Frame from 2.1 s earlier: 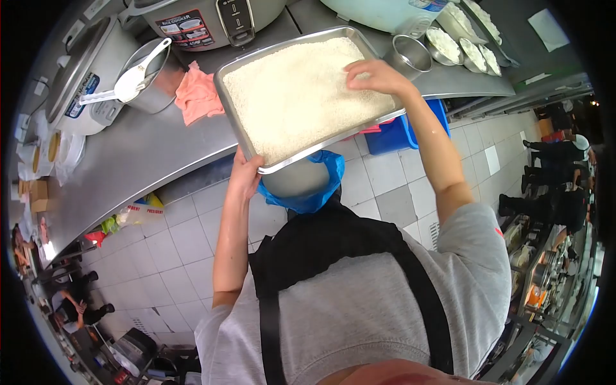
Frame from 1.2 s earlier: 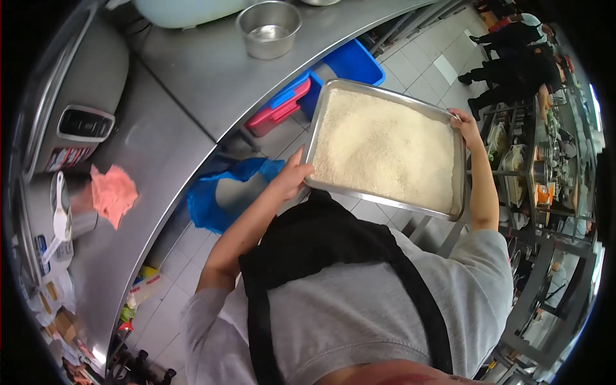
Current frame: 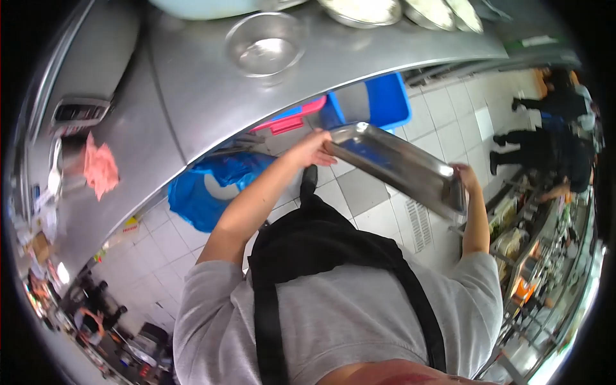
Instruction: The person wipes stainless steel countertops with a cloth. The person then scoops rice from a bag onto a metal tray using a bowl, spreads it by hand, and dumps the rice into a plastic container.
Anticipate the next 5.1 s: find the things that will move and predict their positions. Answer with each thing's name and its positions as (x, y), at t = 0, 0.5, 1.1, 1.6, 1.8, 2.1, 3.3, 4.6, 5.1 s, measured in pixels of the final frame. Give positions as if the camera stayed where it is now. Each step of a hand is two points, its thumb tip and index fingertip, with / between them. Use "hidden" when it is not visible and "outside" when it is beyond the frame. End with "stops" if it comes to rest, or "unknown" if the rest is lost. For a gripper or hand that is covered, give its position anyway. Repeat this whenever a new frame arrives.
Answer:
rectangular metal tray: (397, 169) (325, 205) (162, 175) (156, 142) (149, 141) stops
small steel bowl: (265, 45) (265, 45) (265, 45) (309, 83) (290, 186) (205, 205) (211, 191) (166, 123) (78, 168)
left hand: (332, 135)/(329, 134) (241, 269)/(245, 254) (138, 254)/(138, 240) (116, 215)/(121, 199) (116, 227)/(105, 199) (122, 229)/(112, 211) (123, 226)/(117, 207) (113, 205)/(94, 174) (116, 203)/(97, 174)
right hand: (455, 164)/(449, 163) (413, 184)/(406, 180) (283, 65)/(295, 71) (308, 107)/(308, 102) (290, 202)/(291, 194) (219, 215)/(226, 197) (222, 194)/(226, 184) (174, 126)/(181, 90) (98, 198)/(53, 163)

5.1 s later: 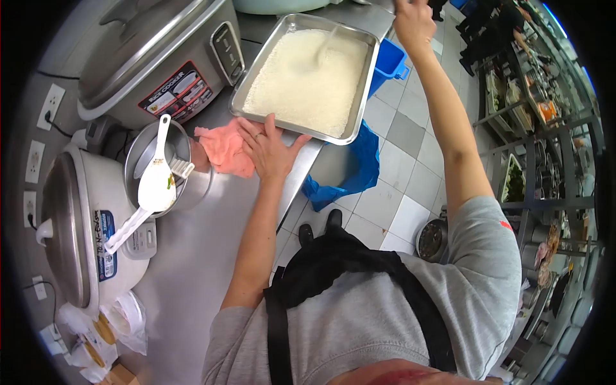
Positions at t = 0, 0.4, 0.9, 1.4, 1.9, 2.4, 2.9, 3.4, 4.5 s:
small steel bowl: (379, 4) (356, 158) (351, 147) (312, 185) (376, 139) (383, 30) (350, 16) stops
left hand: (307, 134)/(270, 110) (303, 138)/(271, 108) (273, 138)/(252, 125) (298, 127)/(268, 112) (304, 134)/(272, 104) (304, 131)/(268, 105) (281, 122)/(267, 108) (332, 128)/(314, 126) (326, 138)/(304, 133)
right hand: (406, 12)/outside (372, 149)/(365, 139) (349, 144)/(350, 139) (322, 181)/(320, 173) (388, 142)/(381, 139) (399, 38)/(395, 27) (363, 17)/(348, 1) (361, 15)/(360, 16) (307, 46)/(297, 48)

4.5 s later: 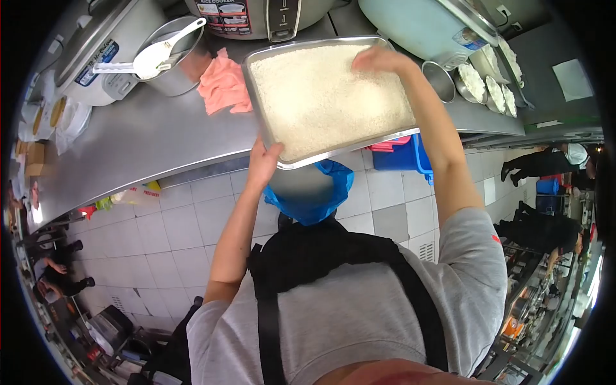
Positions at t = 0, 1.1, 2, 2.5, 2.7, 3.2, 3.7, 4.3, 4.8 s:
rectangular metal tray: (329, 99) (328, 101) (396, 214) (452, 210) (455, 192) (451, 177) (430, 210) (366, 189) (341, 127)
left hand: (279, 141)/(273, 123) (281, 149)/(279, 128) (335, 215)/(346, 194) (431, 170)/(432, 160) (434, 149)/(432, 144) (432, 130)/(432, 138) (422, 184)/(414, 186) (313, 254)/(311, 240) (284, 174)/(282, 160)
right hand: (359, 66)/(353, 62) (366, 72)/(370, 64) (463, 222)/(462, 218) (500, 218)/(499, 216) (498, 198)/(496, 197) (489, 193)/(485, 193) (471, 213)/(469, 210) (457, 155)/(448, 152) (450, 87)/(445, 92)

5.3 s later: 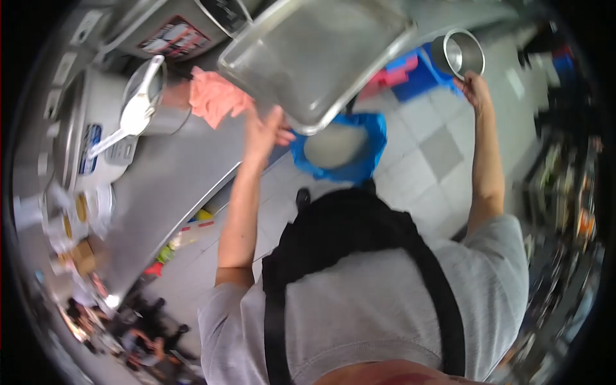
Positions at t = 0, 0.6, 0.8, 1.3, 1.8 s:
rectangular metal tray: (316, 56) (336, 59) stops
small steel bowl: (458, 54) (338, 152) (351, 141) (310, 159) (337, 148)
left hand: (278, 103)/(261, 95) (267, 152)/(254, 104) (265, 150)/(249, 103) (249, 156)/(241, 120) (265, 149)/(252, 100)
right hand: (462, 71)/(458, 65) (347, 149)/(354, 137) (358, 139)/(368, 131) (326, 157)/(331, 150) (352, 155)/(349, 144)

